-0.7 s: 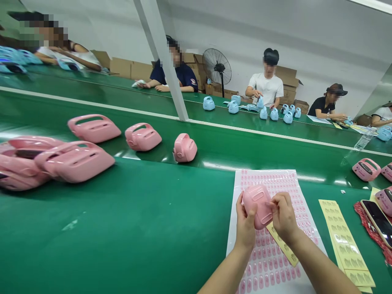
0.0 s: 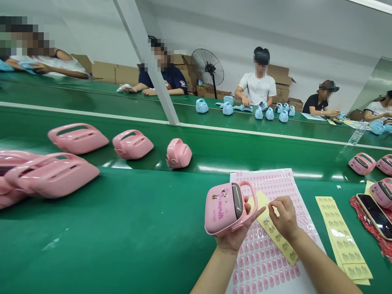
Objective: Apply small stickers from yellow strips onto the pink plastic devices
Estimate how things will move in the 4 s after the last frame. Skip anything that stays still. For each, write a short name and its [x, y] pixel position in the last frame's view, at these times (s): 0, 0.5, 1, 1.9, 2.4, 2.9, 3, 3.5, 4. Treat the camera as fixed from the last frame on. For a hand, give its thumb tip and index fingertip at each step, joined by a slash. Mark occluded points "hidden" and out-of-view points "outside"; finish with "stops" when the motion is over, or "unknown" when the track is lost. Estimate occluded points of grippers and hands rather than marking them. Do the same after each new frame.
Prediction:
pink plastic device with handle: [227, 209] [226, 207] [227, 208] [258, 208] [260, 209] [259, 209] [259, 209] [260, 209] [243, 205]
left hand: [224, 205]/[233, 191] [219, 203]/[230, 188] [223, 204]/[232, 190] [253, 204]/[247, 190] [255, 205]/[248, 191] [256, 206]/[248, 191] [255, 206]/[248, 191] [254, 205]/[248, 192] [224, 202]/[237, 192]
right hand: [273, 204]/[269, 206] [267, 212]/[265, 209] [269, 204]/[270, 206] [272, 208]/[272, 211] [269, 213]/[269, 215] [269, 212]/[269, 215] [269, 212]/[269, 215] [264, 207]/[272, 191] [245, 176]/[242, 170]

